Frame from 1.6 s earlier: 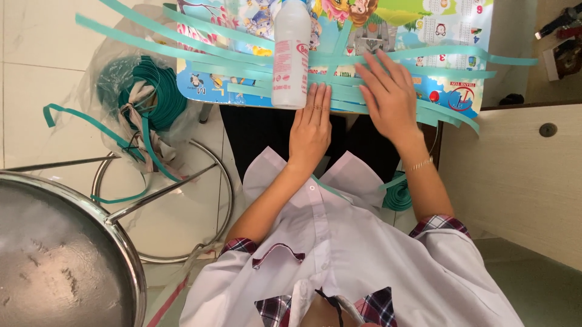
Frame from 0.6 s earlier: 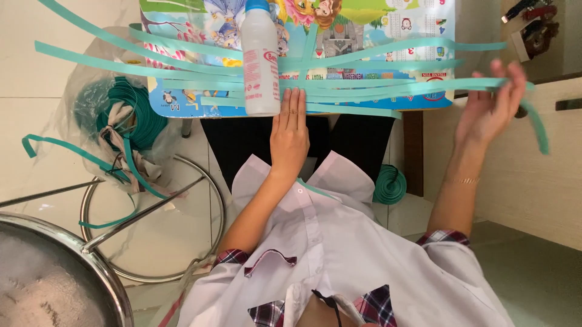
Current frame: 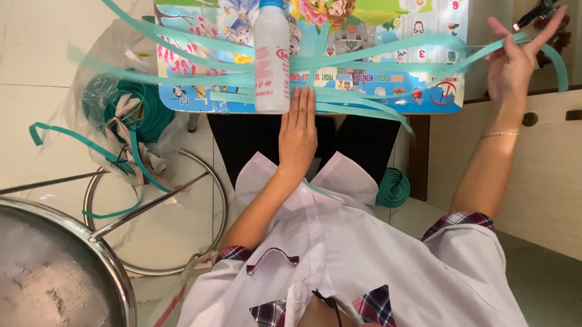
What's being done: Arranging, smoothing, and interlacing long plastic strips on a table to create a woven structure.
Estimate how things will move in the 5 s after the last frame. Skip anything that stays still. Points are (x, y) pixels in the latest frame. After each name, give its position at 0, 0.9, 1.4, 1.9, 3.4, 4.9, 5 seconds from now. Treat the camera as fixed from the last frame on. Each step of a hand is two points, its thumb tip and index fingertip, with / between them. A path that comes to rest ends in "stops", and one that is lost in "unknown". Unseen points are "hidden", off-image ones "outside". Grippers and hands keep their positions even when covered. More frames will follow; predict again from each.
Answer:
left hand: (302, 116)/(311, 91) (306, 116)/(319, 89) (306, 113)/(317, 88) (313, 109)/(317, 86) (305, 107)/(321, 82) (311, 111)/(319, 86) (311, 111)/(318, 86)
right hand: (507, 37)/(562, 13) (354, 76)/(349, 56) (325, 90)/(318, 69) (328, 94)/(318, 78) (324, 92)/(321, 74) (330, 99)/(326, 74) (331, 101)/(325, 75)

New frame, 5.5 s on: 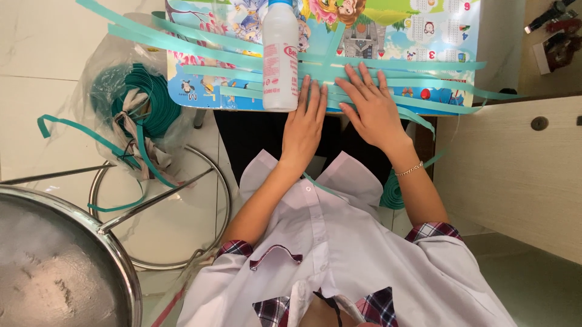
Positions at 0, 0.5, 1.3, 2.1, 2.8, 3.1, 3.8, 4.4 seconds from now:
teal plastic weaving strip: (332, 50) (332, 50) (332, 50) (330, 48) (318, 68) (319, 70) (325, 66) (323, 65)
right hand: (339, 103)/(335, 79) (300, 250)/(280, 249) (351, 66)/(354, 49) (339, 38)/(333, 39) (333, 66)/(324, 65) (333, 68)/(323, 67) (346, 63)/(337, 56) (342, 63)/(336, 59)

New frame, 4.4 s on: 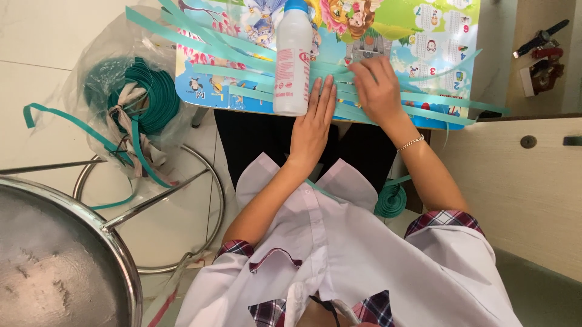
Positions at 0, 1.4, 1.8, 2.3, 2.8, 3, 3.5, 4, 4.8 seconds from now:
teal plastic weaving strip: (340, 73) (341, 59) (343, 58) (344, 58) (348, 55) (348, 55) (348, 58) (341, 67) (338, 71)
white plastic bottle with blue cap: (293, 60) (293, 60) (293, 60) (293, 60) (279, 56) (270, 55) (276, 56) (294, 60) (298, 59)
right hand: (357, 72)/(351, 67) (353, 22)/(354, 25) (349, 9)/(352, 15) (340, 19)/(341, 20) (336, 29)/(335, 27) (338, 21)/(338, 23) (354, 46)/(365, 34) (349, 66)/(352, 56) (348, 72)/(333, 59)

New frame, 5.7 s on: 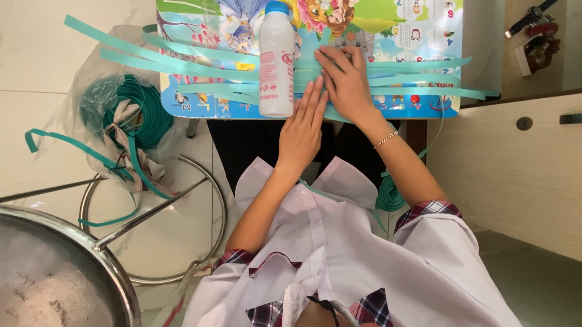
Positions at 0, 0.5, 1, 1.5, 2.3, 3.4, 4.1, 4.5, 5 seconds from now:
teal plastic weaving strip: (321, 68) (307, 104) (313, 83) (318, 61) stops
bunch of long teal plastic strips: (314, 77) (314, 77) (314, 77) (330, 81) (329, 82) (325, 81) stops
left hand: (308, 119)/(325, 89) (307, 137)/(305, 139) (310, 137)/(305, 132) (314, 127)/(319, 105) (323, 125)/(316, 102) (330, 134)/(316, 102) (330, 135)/(315, 106) (330, 134)/(315, 105) (327, 130)/(315, 104)
right hand: (323, 67)/(315, 51) (327, 66)/(316, 50) (383, 119)/(376, 121) (408, 125)/(395, 122) (417, 92)/(412, 109) (321, 108)/(320, 94) (324, 109)/(321, 97) (344, 103)/(346, 101) (322, 102)/(322, 78)

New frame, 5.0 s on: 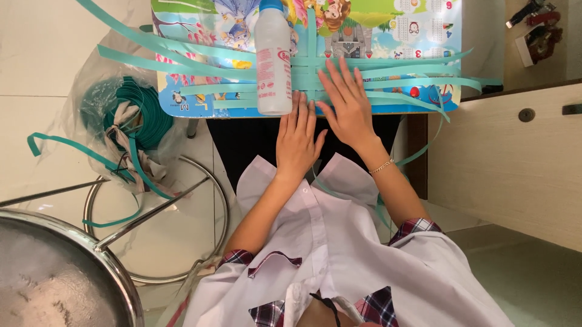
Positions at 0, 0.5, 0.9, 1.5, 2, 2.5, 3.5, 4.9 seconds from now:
teal plastic weaving strip: (312, 60) (312, 60) (312, 60) (312, 60) (312, 60) (317, 42) (318, 57) (310, 50)
left hand: (326, 128)/(312, 102) (313, 124)/(312, 102) (310, 123)/(313, 103) (312, 124)/(312, 101) (315, 127)/(312, 103) (312, 129)/(312, 103) (300, 122)/(311, 102) (315, 120)/(316, 119)
right hand: (320, 100)/(318, 76) (321, 98)/(319, 76) (325, 80)/(322, 70) (323, 79)/(309, 78) (321, 73)/(307, 79) (323, 71)/(306, 76) (343, 85)/(344, 71) (314, 24)/(317, 16)

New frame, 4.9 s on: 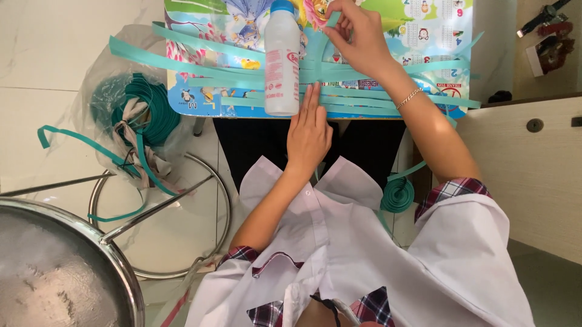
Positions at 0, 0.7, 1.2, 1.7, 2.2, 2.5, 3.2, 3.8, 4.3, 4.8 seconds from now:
teal plastic weaving strip: (318, 53) (316, 54) (316, 54) (316, 54) (316, 55) (320, 54) (331, 95) (338, 90) (346, 77) (351, 59)
left hand: (321, 123)/(322, 122) (321, 122)/(323, 120) (320, 122)/(323, 120) (314, 117)/(324, 90) (310, 115)/(324, 89) stops
right hand: (324, 28)/(326, 20) (347, 81)/(357, 61) (363, 72)/(357, 68) (357, 92)/(353, 88) (313, 30)/(321, 7) (317, 2)/(314, 21) (325, 80)/(326, 63) (329, 77)/(332, 68) (331, 48)/(338, 45) (327, 32)/(330, 28)

